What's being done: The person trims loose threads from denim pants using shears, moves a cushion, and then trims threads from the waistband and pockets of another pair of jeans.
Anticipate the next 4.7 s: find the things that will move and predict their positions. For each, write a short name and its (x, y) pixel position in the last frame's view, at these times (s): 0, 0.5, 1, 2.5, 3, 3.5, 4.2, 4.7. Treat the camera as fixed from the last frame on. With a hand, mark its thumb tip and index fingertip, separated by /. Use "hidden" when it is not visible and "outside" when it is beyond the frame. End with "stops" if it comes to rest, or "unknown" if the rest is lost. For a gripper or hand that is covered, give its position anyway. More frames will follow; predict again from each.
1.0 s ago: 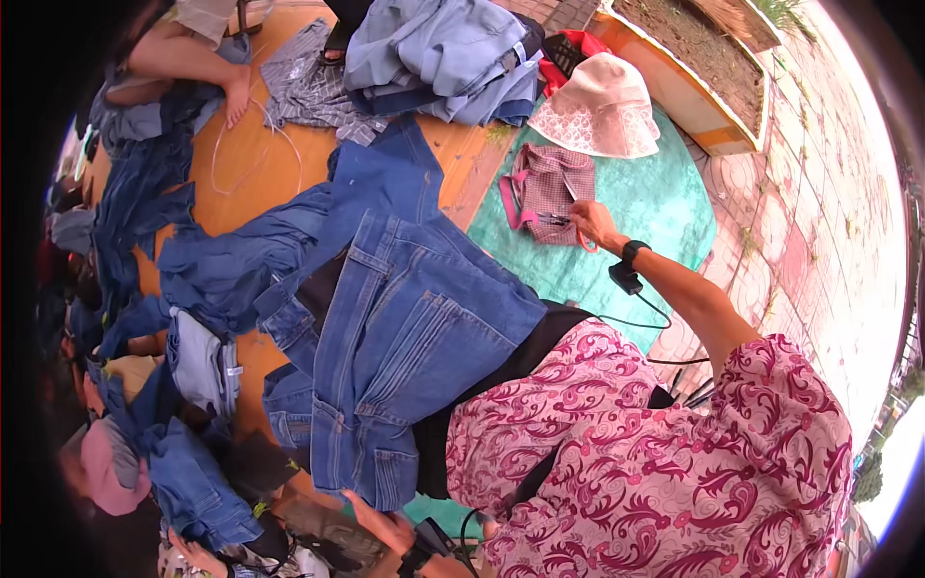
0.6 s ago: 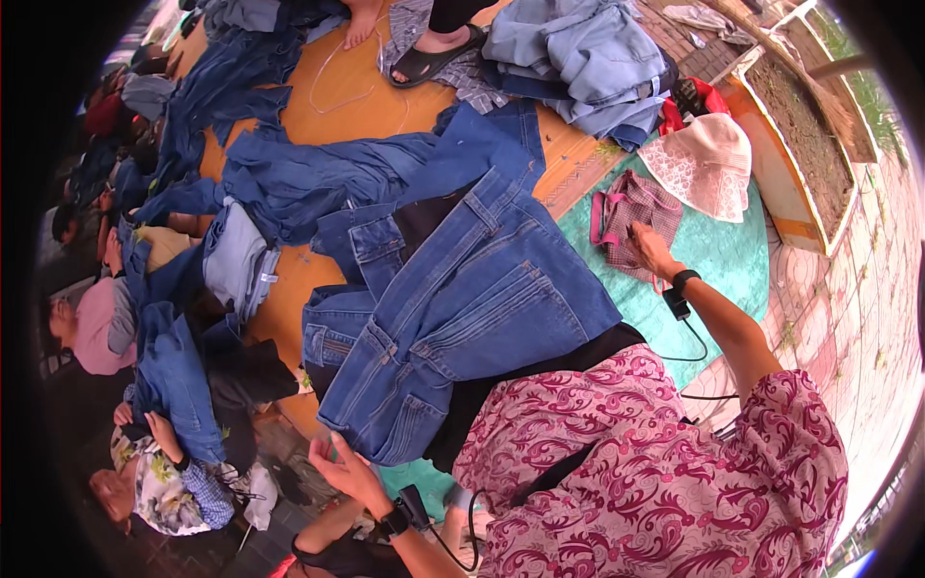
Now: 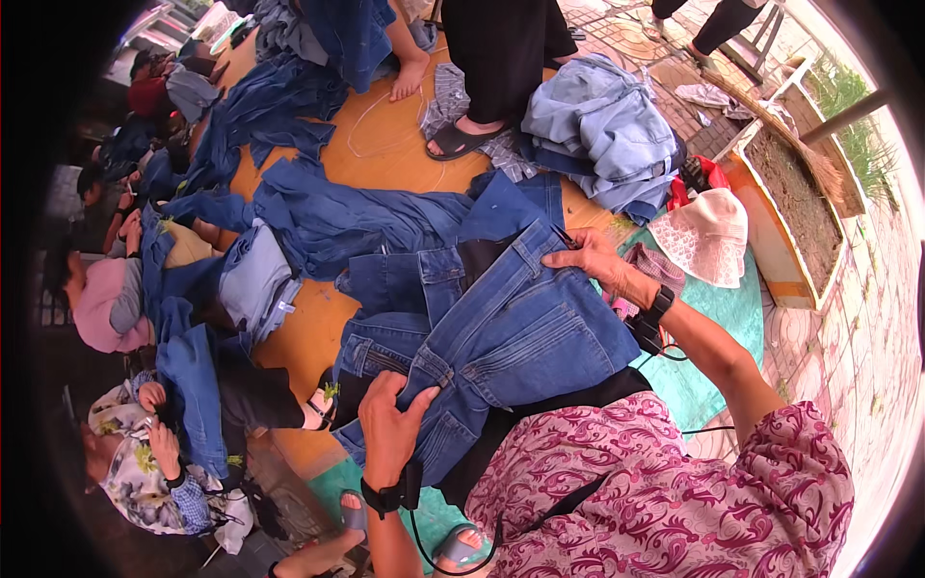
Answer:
blue denim jeans: (491, 318) (446, 325) (441, 335) (450, 331) (440, 330) (454, 323) (463, 318) (465, 321)
small black thread snips: (565, 238) (567, 303) (563, 290) (551, 281) (536, 344) (567, 331) (593, 263) (574, 337)
left hand: (431, 390)/(407, 387) (375, 462)/(370, 449) (452, 402)/(439, 384) (506, 361)/(504, 347) (472, 354)/(474, 342) (454, 360)/(456, 370) (450, 352)/(457, 341) (505, 350)/(492, 326)
right hand: (545, 256)/(543, 252) (563, 312)/(544, 285) (532, 306)/(536, 280) (535, 272)/(541, 263) (529, 337)/(522, 319) (535, 341)/(535, 321) (572, 264)/(572, 268) (568, 309)/(554, 349)

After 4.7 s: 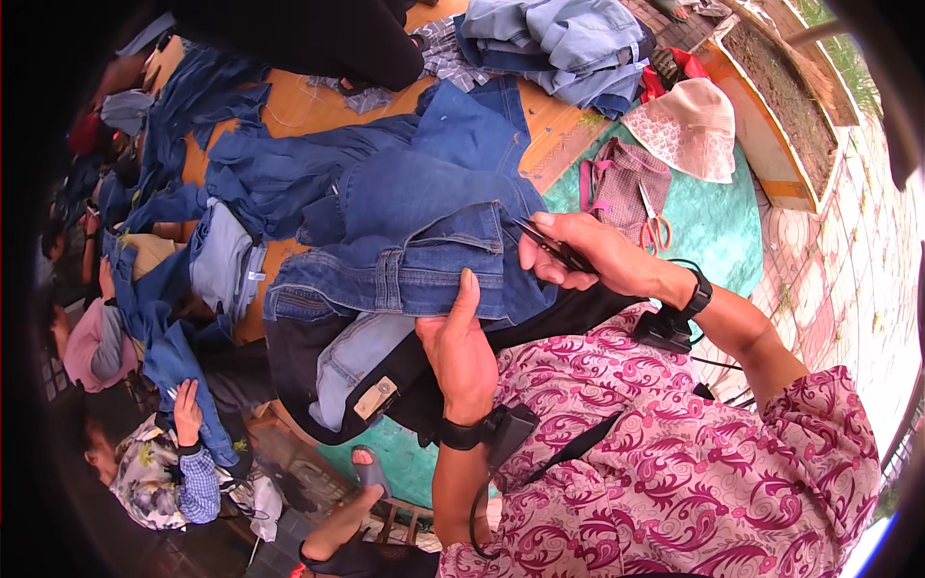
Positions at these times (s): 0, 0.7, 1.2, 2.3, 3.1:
blue denim jeans: (416, 246) (418, 236) stops
small black thread snips: (552, 246) (528, 240) (515, 250) (515, 250) (550, 211)
right hand: (539, 212)/(530, 264) (527, 239)/(522, 264) (520, 267)/(527, 247) (521, 264)/(527, 245) (520, 220)/(522, 209)

